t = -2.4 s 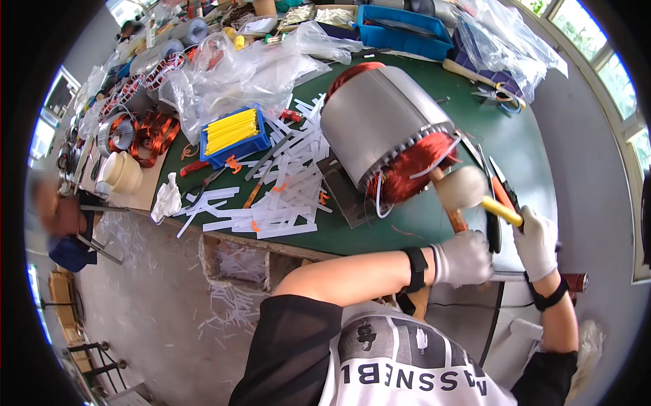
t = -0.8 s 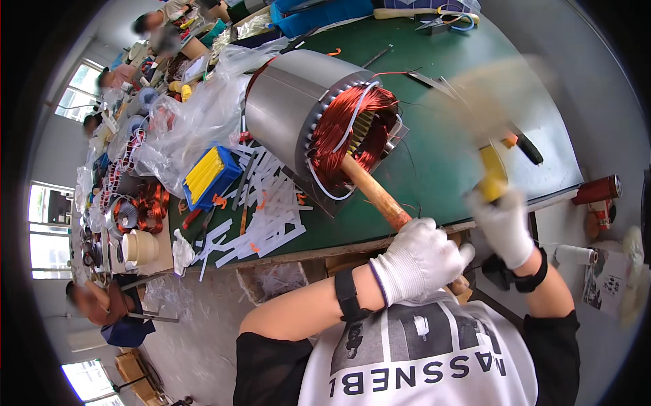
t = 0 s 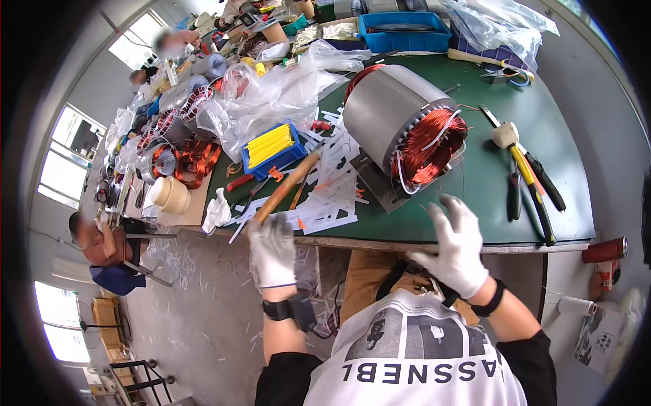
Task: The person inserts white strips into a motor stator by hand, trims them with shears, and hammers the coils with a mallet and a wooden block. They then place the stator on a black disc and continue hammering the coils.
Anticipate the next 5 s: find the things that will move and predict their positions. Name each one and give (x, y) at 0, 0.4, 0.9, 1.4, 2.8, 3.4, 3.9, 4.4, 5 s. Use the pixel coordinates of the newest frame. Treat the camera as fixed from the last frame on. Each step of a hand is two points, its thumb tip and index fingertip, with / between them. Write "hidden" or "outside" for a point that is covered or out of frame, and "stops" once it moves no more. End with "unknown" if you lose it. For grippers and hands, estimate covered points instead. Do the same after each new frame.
motor stator with copper coils: (404, 126) (399, 125) (435, 132) (428, 133) stops
wooden stick: (287, 187) (285, 173) (285, 173) (285, 173) (285, 173) (285, 173) (285, 173) (263, 181) (249, 191)
metal roller stand: (380, 183) (383, 181) (432, 198) (420, 195) stops
pile of white strips: (328, 188) (328, 188) (328, 188) (337, 173) (303, 201) (264, 210) (229, 240) (202, 252) (225, 292)
thin orange tool: (297, 195) (297, 195) (297, 195) (297, 195) (297, 195) (271, 200) (254, 203) (245, 207) (234, 212)
left hand: (248, 220)/(266, 215) (358, 164)/(355, 156) (400, 196)/(392, 188) (326, 160)/(327, 158) (287, 206)/(279, 197) (271, 214)/(271, 200) (249, 206)/(248, 199) (222, 200)/(225, 193) (244, 243)/(239, 233)
right hand: (417, 254)/(433, 205) (396, 196)/(420, 153) (482, 156)/(490, 125) (352, 194)/(353, 177) (346, 233)/(355, 186) (296, 223)/(297, 190) (262, 237)/(264, 210) (237, 265)/(235, 244) (260, 289)/(254, 282)

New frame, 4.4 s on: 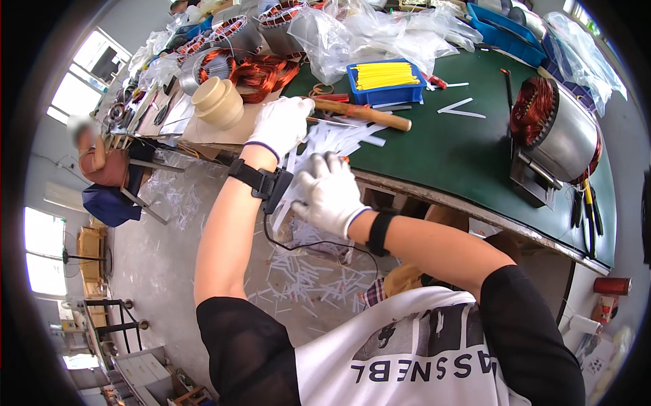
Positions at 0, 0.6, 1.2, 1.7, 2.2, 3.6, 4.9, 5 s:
motor stator with copper coils: (555, 130) (555, 130) (555, 130) (555, 130) (555, 130) (542, 146) (550, 129) (550, 129)
wooden stick: (358, 113) (347, 117) (349, 123) (326, 125) stops
metal roller stand: (533, 179) (533, 179) (533, 179) (533, 179) (533, 179) (525, 143) (541, 120) (541, 120)
pile of white strips: (320, 157) (378, 226) (378, 226) (378, 226) hidden hidden hidden hidden
left hand: (303, 118)/(306, 111) (319, 176)/(312, 164) (356, 107)/(343, 109) (319, 221)/(314, 203) (458, 166)/(465, 151) (508, 209)/(493, 173) (535, 113)/(541, 110) (534, 117)/(529, 118)
right hand: (299, 203)/(304, 176) (319, 240)/(310, 230) (365, 169)/(356, 188) (335, 182)/(319, 205) (585, 229)/(595, 211) (571, 204)/(576, 188) (606, 179)/(600, 177) (610, 172)/(604, 173)

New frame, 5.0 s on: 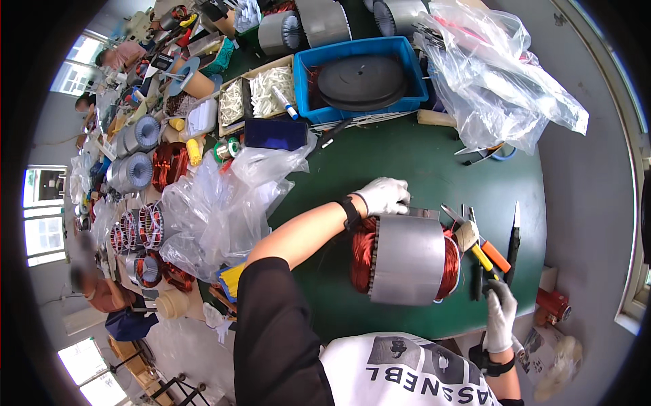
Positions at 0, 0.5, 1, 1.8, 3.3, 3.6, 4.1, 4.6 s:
motor stator with copper coils: (406, 259) (406, 259) (405, 261) (394, 189) stops
metal roller stand: (419, 214) (419, 214) (410, 217) (390, 192) stops
black disc: (361, 82) (361, 82) (334, 93) (344, 303) (380, 287) (379, 285) (385, 284) (385, 284)
left hand: (406, 212)/(404, 204) (351, 105)/(353, 110) (301, 117)/(301, 98) (317, 320)/(306, 313) (359, 301)/(335, 286) (354, 297)/(335, 285) (347, 301)/(328, 286) (359, 174)/(358, 173)
right hand: (492, 293)/(489, 285) (426, 226)/(422, 199) (403, 304)/(393, 283) (423, 287)/(416, 289) (410, 284)/(416, 263) (409, 279)/(416, 258) (418, 284)/(426, 263) (428, 202)/(421, 194)

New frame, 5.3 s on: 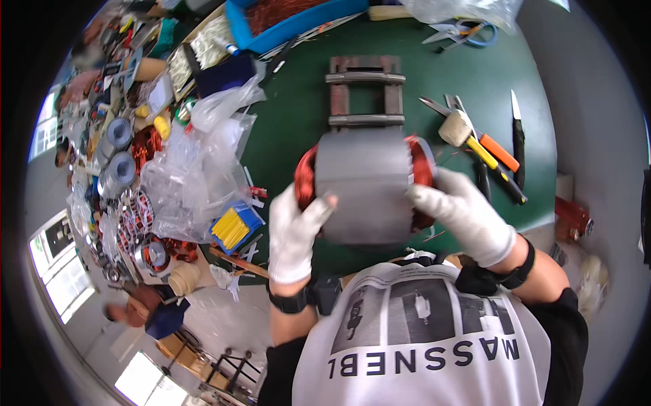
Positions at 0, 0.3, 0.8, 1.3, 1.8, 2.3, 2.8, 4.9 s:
motor stator with copper coils: (364, 187) (343, 229) (364, 222) (378, 235) (376, 240) (377, 232) (377, 233) (382, 229)
mallet with yellow handle: (480, 151) (480, 151) (480, 151) (480, 151) (480, 151) (488, 165) (489, 291) (449, 212)
left hand: (332, 192)/(327, 184) (330, 240)/(318, 227) (402, 257)/(383, 233) (337, 250)/(319, 234) (340, 244)/(324, 222) (348, 237)/(325, 221) (347, 235)/(323, 220) (360, 240)/(327, 220)
right hand: (410, 187)/(402, 191) (383, 199)/(361, 209) (408, 183)/(404, 185) (422, 198)/(418, 190) (419, 208)/(411, 182) (492, 170)/(492, 157) (475, 284)/(481, 260) (459, 195)/(471, 181)

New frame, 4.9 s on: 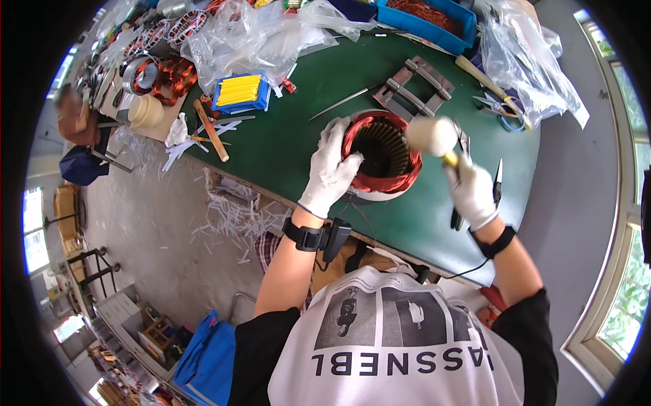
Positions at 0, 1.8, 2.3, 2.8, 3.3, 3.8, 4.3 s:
motor stator with copper coils: (380, 154) (368, 152) (364, 152) (370, 156) stops
mallet with yellow handle: (450, 157) (406, 105) (402, 103) (442, 108) (395, 137) (432, 170) (469, 166)
left hand: (352, 156)/(345, 119) (374, 130)/(379, 126) (371, 125)/(373, 124) (236, 192)/(233, 191) (267, 173)/(269, 179) (255, 185)/(255, 173) (244, 175)/(241, 180)
right hand: (460, 154)/(471, 153) (392, 121)/(410, 121) (390, 121)/(406, 120) (448, 121)/(450, 126) (409, 139)/(416, 137) (399, 179)/(413, 177) (471, 181)/(478, 184)

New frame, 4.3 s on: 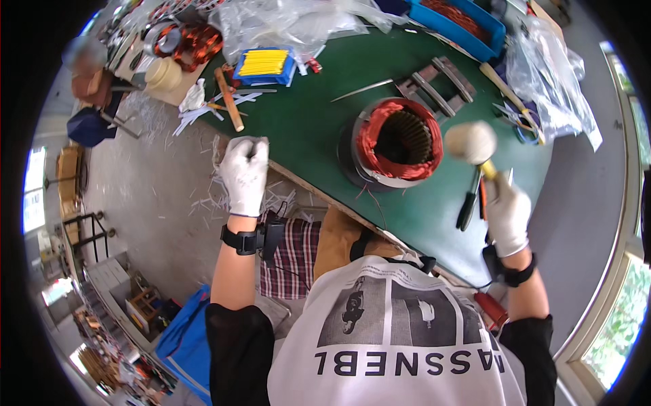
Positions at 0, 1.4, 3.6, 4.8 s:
motor stator with copper coils: (397, 142) (396, 152) (384, 157) (381, 163)
mallet with yellow handle: (487, 168) (536, 165) (466, 178) (376, 198)
black disc: (358, 154) (357, 128) (366, 117) (384, 118)
left hand: (260, 143)/(255, 148) (354, 158)/(359, 157) (346, 127)/(359, 142) (353, 117)/(367, 139)
right hand: (487, 183)/(494, 187) (533, 178)/(518, 183) (459, 199)/(449, 214) (380, 210)/(379, 219)

